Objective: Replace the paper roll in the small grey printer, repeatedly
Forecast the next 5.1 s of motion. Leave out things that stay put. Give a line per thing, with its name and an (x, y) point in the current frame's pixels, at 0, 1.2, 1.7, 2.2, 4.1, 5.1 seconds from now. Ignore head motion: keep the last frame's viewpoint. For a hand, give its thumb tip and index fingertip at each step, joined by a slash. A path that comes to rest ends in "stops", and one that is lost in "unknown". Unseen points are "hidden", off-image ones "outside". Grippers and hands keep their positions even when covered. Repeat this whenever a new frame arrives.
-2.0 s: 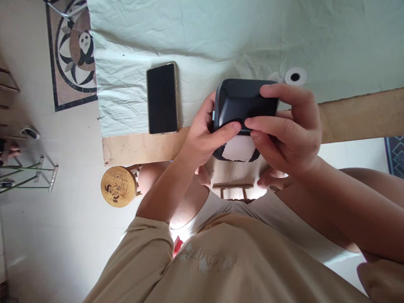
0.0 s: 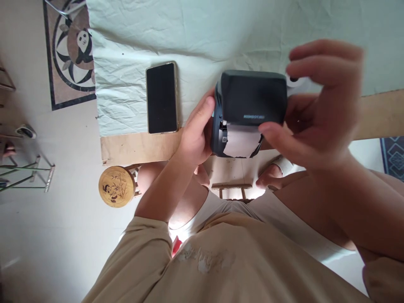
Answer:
white paper roll with wide black core: (242, 139) hidden hidden hidden (346, 66) (346, 66)
white paper roll with narrow core: (295, 83) (295, 83) (295, 83) (295, 83) hidden (242, 117)
left hand: (212, 94)/(233, 100) (227, 106)/(237, 94) (228, 101)/(241, 96) (228, 103)/(243, 95) (232, 100)/(242, 98) (227, 111)/(234, 88)

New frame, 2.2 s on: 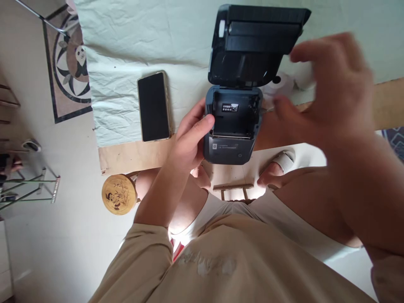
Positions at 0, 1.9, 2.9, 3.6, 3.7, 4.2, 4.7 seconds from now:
white paper roll with narrow core: (279, 86) hidden (226, 125) (232, 128) (232, 128) (234, 131) hidden
left hand: (211, 109)/(227, 101) (214, 107)/(226, 103) (210, 118)/(217, 94) (225, 133)/(215, 88) (229, 134)/(217, 87) (228, 141)/(216, 89) (230, 143)/(213, 88)

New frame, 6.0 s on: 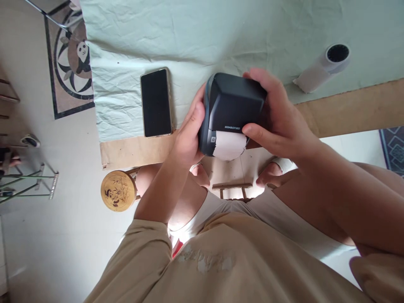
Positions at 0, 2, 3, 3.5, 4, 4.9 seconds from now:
small grey portable printer: (232, 114) (223, 109) stops
white paper roll with wide black core: (325, 66) (325, 66) (325, 66) (295, 80) (246, 102) (222, 113)
white paper roll with narrow core: hidden (306, 79) (274, 88) stops
left hand: (198, 94)/(223, 83) (205, 101)/(216, 96) (206, 104)/(216, 95) (209, 105)/(218, 96) (208, 102)/(219, 96) (218, 112)/(221, 100)
right hand: (243, 132)/(247, 73) (286, 84)/(278, 74) (305, 82)/(347, 18) unknown

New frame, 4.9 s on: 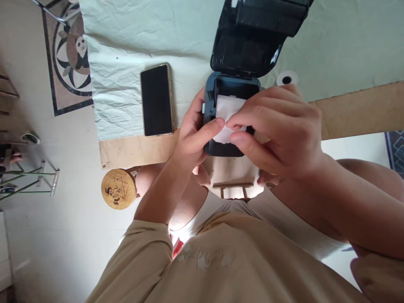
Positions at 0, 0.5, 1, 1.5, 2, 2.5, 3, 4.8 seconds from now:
white paper roll with wide black core: (230, 114) (233, 117) (239, 122) hidden hidden hidden hidden (237, 114)
left hand: (223, 111)/(226, 99) (228, 118)/(225, 97) (235, 134)/(227, 93) (224, 118)/(224, 99) (223, 117)/(229, 96) (223, 112)/(230, 98) (213, 101)/(228, 98) (213, 100)/(226, 102)
right hand: (231, 135)/(234, 131) (238, 131)/(238, 112) (297, 73)/(280, 58) (250, 133)/(247, 115) (242, 135)/(244, 92) (241, 130)/(243, 92) (240, 129)/(244, 89) unknown

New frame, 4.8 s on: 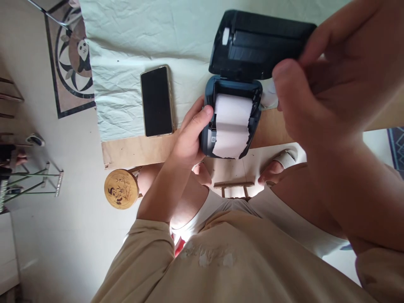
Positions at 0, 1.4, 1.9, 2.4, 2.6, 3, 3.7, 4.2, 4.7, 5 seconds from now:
white paper roll with wide black core: (233, 114) hidden hidden (339, 56) stops
white paper roll with narrow core: (269, 94) (269, 94) (269, 94) (269, 94) (276, 86) (289, 93) (249, 102) (237, 100) (233, 118) (230, 117)
left hand: (210, 100)/(223, 102) (213, 104)/(228, 105) (213, 103)/(230, 105) (212, 102)/(229, 103) (213, 102)/(230, 102) (206, 99)/(224, 104) (213, 100)/(226, 105) (211, 104)/(225, 105) (210, 105)/(226, 103) (226, 128)/(223, 89)

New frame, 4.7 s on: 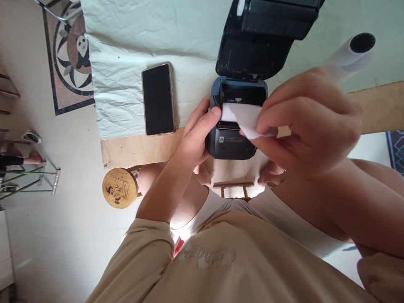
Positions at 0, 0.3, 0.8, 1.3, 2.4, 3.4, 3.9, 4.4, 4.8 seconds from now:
left hand: (216, 103)/(231, 102) (232, 127)/(229, 88) (225, 140)/(219, 78) (240, 135)/(225, 77) (222, 113)/(222, 79) (204, 95)/(224, 100) (204, 96)/(222, 100) (218, 99)/(234, 85) (225, 104)/(237, 97)
right hand: (253, 125)/(262, 132) (232, 145)/(243, 147) (236, 135)/(246, 106) (296, 78)/outside (248, 126)/(248, 80) (259, 115)/(247, 84) (244, 137)/(246, 73) (282, 56)/(276, 68) (247, 123)/(247, 107)

